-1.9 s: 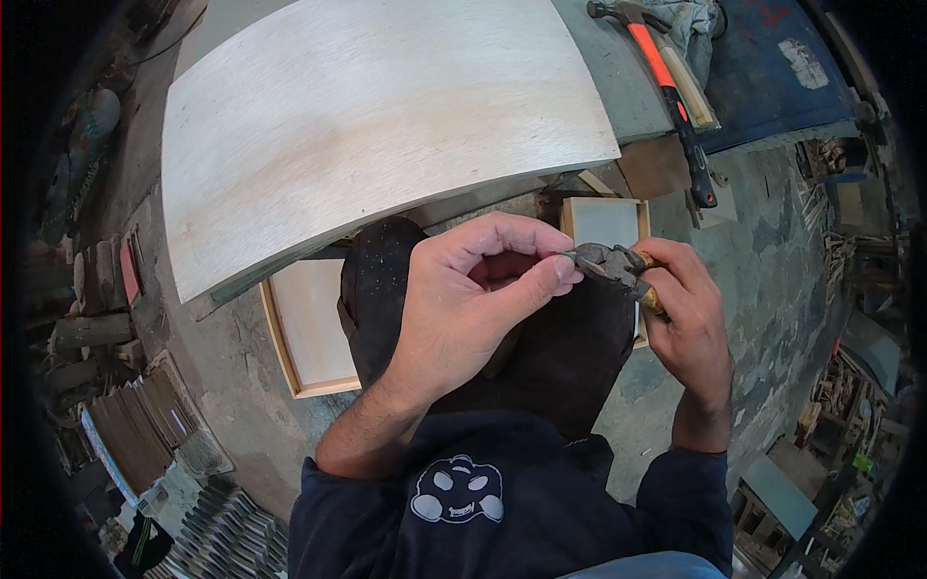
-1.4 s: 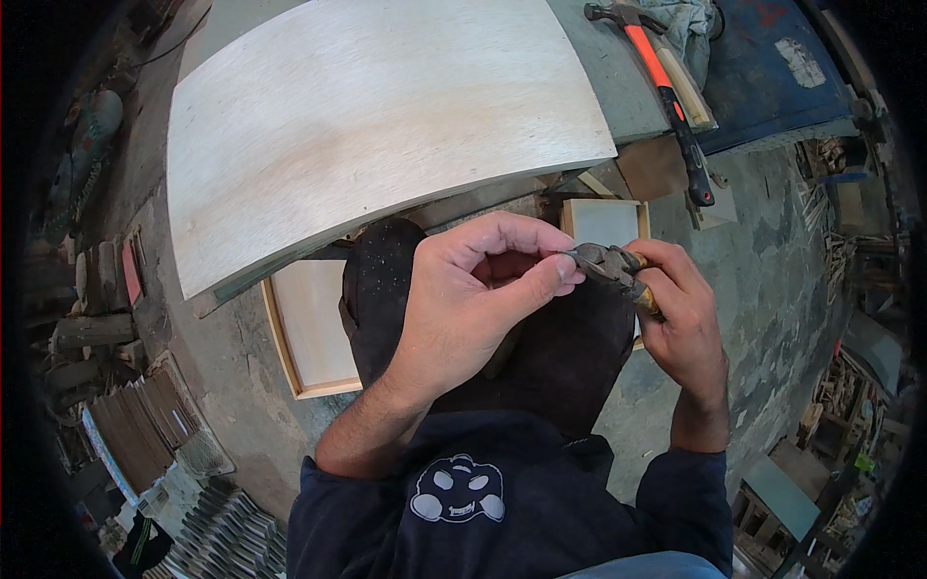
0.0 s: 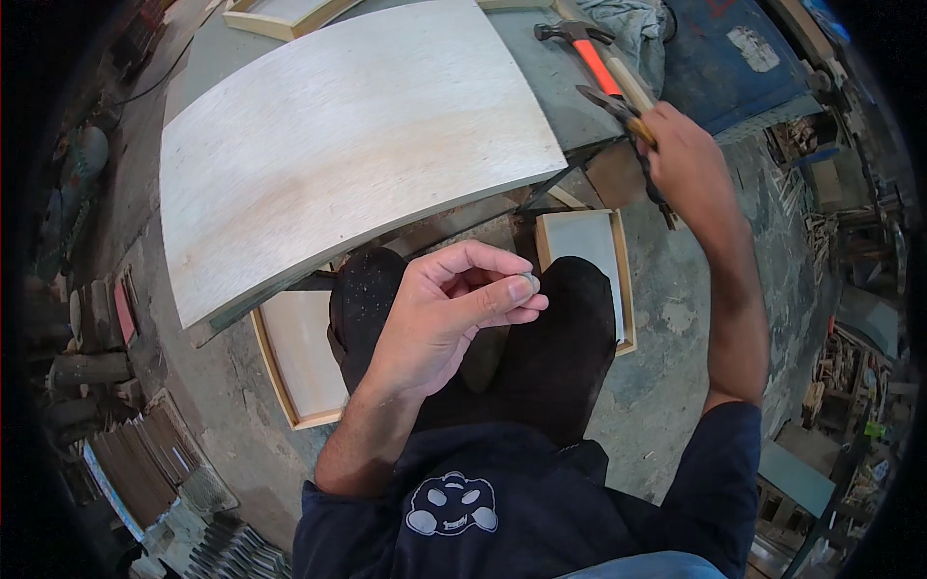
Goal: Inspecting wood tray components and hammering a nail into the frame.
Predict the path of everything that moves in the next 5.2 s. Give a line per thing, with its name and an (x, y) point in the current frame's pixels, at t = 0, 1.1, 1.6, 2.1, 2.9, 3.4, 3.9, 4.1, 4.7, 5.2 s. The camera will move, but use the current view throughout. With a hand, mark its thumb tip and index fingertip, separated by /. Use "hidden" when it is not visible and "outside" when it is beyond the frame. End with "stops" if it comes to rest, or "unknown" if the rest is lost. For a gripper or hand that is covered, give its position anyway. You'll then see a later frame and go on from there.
yellow-handled cutting pliers: (626, 113) (591, 263) (589, 267) (592, 273) (627, 92) (650, 104) (597, 65) (631, 140) stops
shallow wooden tray with plywood base: (355, 145) (355, 145) (355, 145) (355, 145) (355, 145) (355, 145) (355, 145) (355, 145) (365, 144) (373, 138)
short strip of brad nails: hidden (520, 255) (520, 259) (532, 269) hidden hidden hidden hidden hidden hidden
right hand: (659, 145)/(652, 134) (621, 284)/(610, 264) (616, 284)/(610, 268) (608, 292)/(601, 276) (647, 110)/(642, 103) (652, 119)/(647, 116) (578, 89)/(586, 80) (568, 87)/(586, 73) (550, 161)/(537, 102) (558, 119)/(542, 87)

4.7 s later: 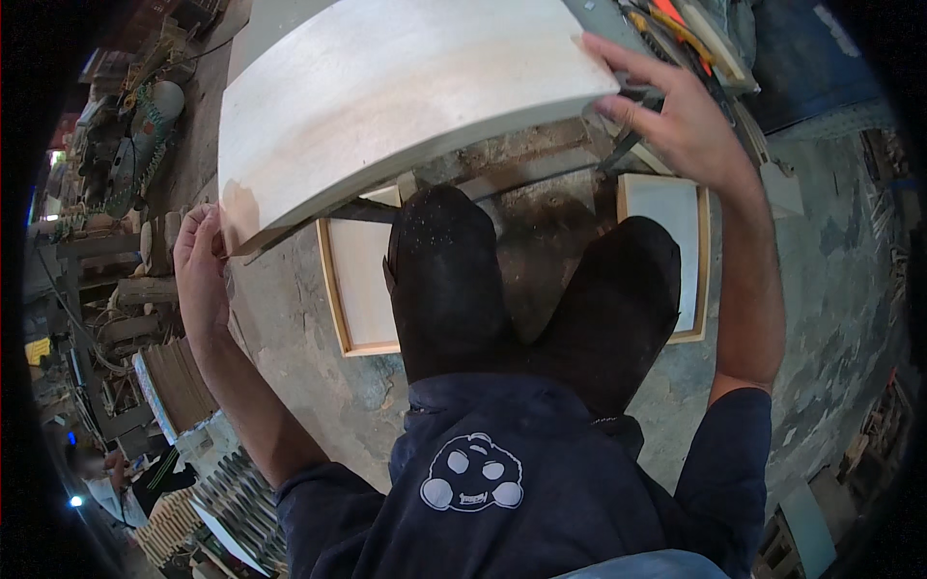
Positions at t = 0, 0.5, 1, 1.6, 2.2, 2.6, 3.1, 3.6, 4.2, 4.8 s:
shallow wooden tray with plywood base: (406, 80) (405, 72) (414, 82) (398, 55) stops
left hand: (209, 210)/(220, 209) (196, 201)/(205, 199) (300, 150)/(296, 148) (493, 86)/(492, 76) (487, 86)/(491, 65) (499, 80)/(503, 66) (506, 87)/(504, 71) (499, 86)/(506, 78) stops
right hand: (609, 103)/(592, 40) (609, 55)/(595, 23) (603, 85)/(594, 52) stops

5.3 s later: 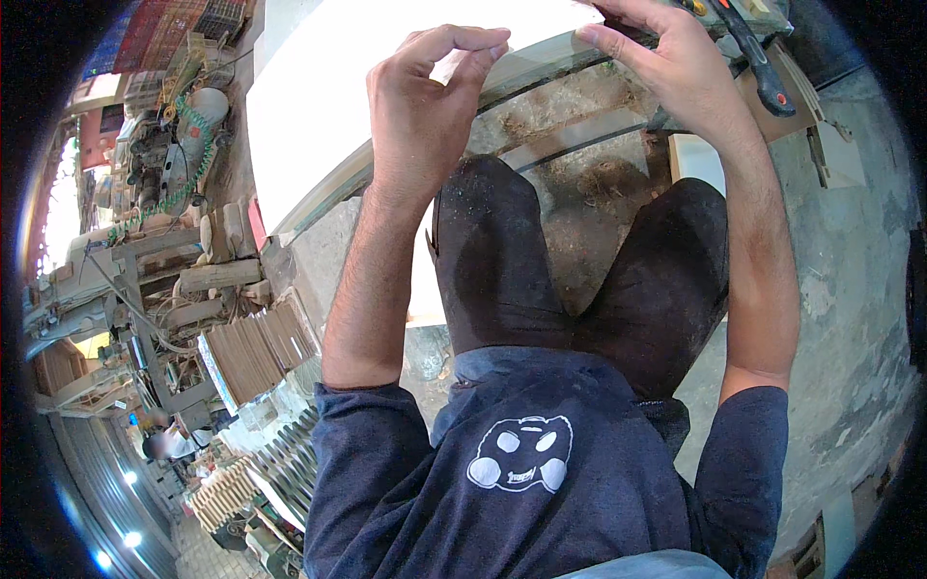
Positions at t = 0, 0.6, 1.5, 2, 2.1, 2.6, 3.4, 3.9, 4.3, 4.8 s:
claw hammer with orange and black handle: (740, 32) (740, 32) (740, 32) outside outside hidden outside outside outside outside
shallow wooden tray with plywood base: (395, 35) (396, 46) (397, 63) stops
single thin brad nail: (508, 43) (509, 42) hidden hidden hidden (524, 54) stops
left hand: (491, 48)/(499, 39) (495, 48)/(501, 33) (513, 57)/(523, 48) (519, 59)/(511, 27) (519, 54)/(502, 21) (519, 58)/(489, 26) (517, 52)/(483, 19) (517, 52)/(484, 20) (501, 70)/(492, 42) (497, 69)/(495, 67)

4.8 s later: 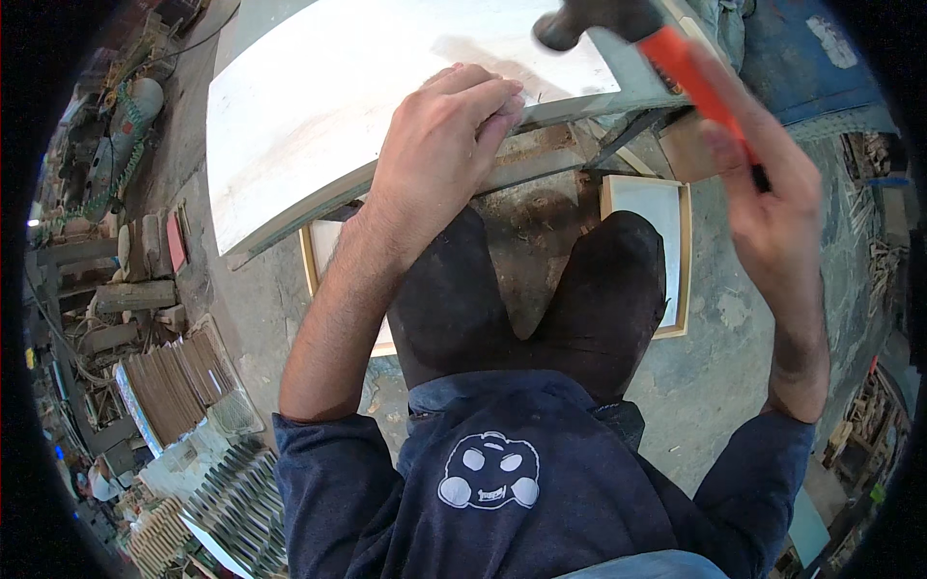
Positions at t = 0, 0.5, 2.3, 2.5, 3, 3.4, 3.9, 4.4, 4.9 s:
claw hammer with orange and black handle: (698, 87) (653, 120) (656, 114) (652, 103) (660, 107) (724, 65) (717, 64) stops
shallow wooden tray with plywood base: (394, 87) (394, 87) (394, 87) (394, 87) (394, 87) (394, 87) (384, 75) (333, 52) (311, 39)
left hand: (509, 112)/(505, 110) (510, 111)/(507, 107) (511, 109)/(502, 105) (509, 110)/(497, 106) (507, 112)/(499, 103) (387, 185)/(387, 104) (269, 202)/(210, 161) (146, 235)/(148, 186) (143, 221)/(107, 189)
right hand: (706, 136)/(682, 68) (683, 165)/(658, 114) (695, 152)/(659, 93) (692, 150)/(655, 91) (691, 154)/(653, 85) (699, 43)/(691, 17) (620, 61)/(624, 12) (616, 46)/outside (640, 18)/outside

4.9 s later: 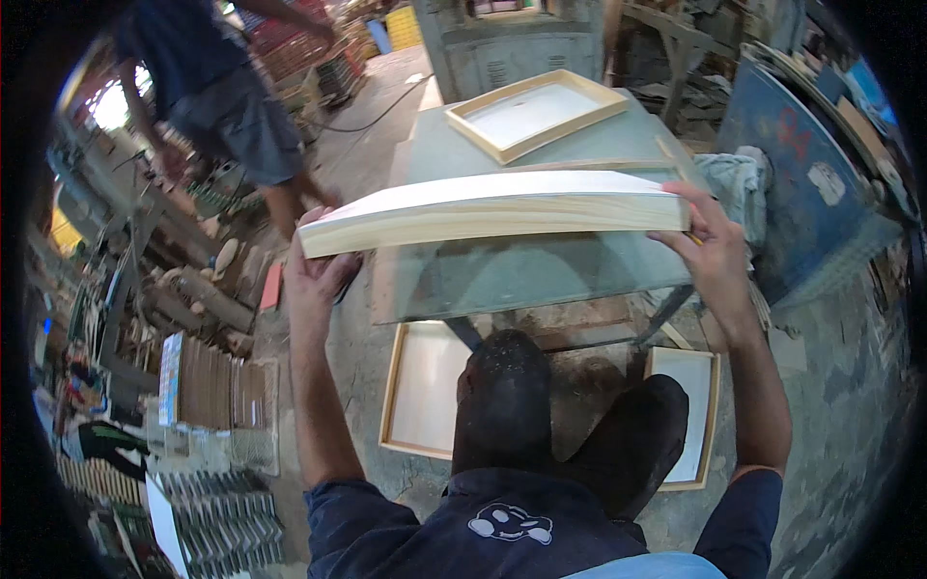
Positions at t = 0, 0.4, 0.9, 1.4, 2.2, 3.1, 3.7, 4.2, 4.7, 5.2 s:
shallow wooden tray with plywood base: (495, 206) (449, 225) (406, 232) (358, 238) (413, 233) (413, 263) (401, 271) (300, 313) (398, 389) (429, 381)
left hand: (351, 249)/(326, 209) (309, 269)/(295, 234) (252, 296)/(240, 266) (177, 303)/(189, 289) (273, 303)/(297, 285) (284, 288)/(296, 269) (281, 291)/(289, 275) (261, 383)/(271, 373) (374, 445)/(370, 438) (389, 454)/(377, 457)
right hand: (658, 232)/(668, 187) (659, 224)/(659, 174) (583, 220)/(582, 174) (537, 208)/(531, 144) (567, 137)/(555, 120) (533, 266)/(515, 211) (519, 272)/(502, 223) (605, 253)/(602, 228) (593, 273)/(594, 252) (684, 321)/(686, 315)

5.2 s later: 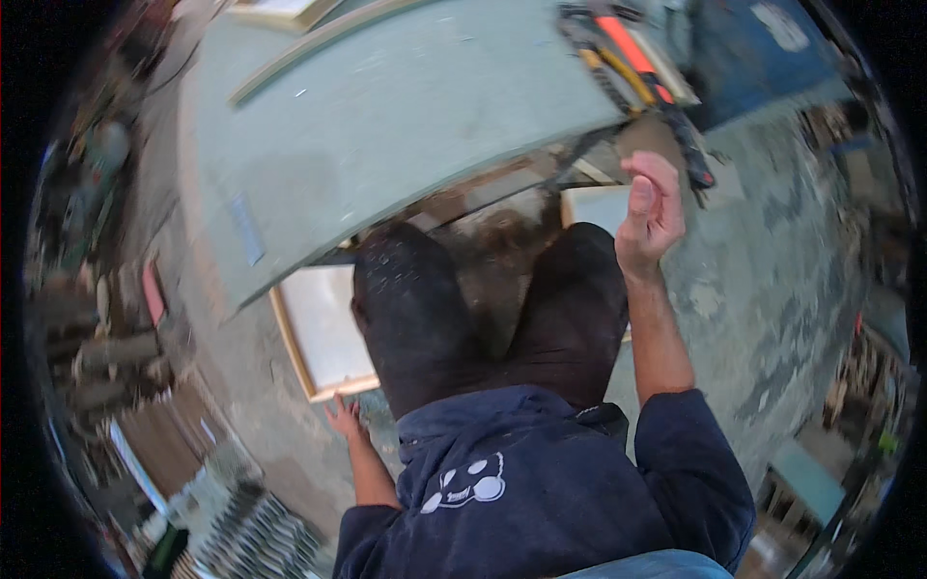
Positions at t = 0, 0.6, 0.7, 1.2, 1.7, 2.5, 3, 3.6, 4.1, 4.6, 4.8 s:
shallow wooden tray with plywood base: (597, 214) (630, 260) (639, 264) (757, 244) (861, 225) (600, 15) outside (457, 18) outside outside (412, 4)
left hand: (339, 390)/(331, 396) (257, 363)/(260, 358) (242, 366)/(244, 359) (172, 337)/(204, 330) (509, 238)/(514, 250) (538, 154)/(542, 91) (592, 61)/(581, 29) (269, 121)/(327, 63) (341, 73)/(350, 35) (370, 67)/(372, 25) (323, 88)/(329, 46)
right hand: (640, 180)/(640, 170) (608, 308)/(606, 303) (616, 309)/(615, 303) (748, 297)/(743, 283) (861, 314)/(857, 278) (747, 107)/(726, 73) (740, 119)/(692, 54) (711, 89)/(692, 50) (734, 137)/(694, 64) (700, 91)/(684, 56) (706, 92)/(690, 58)

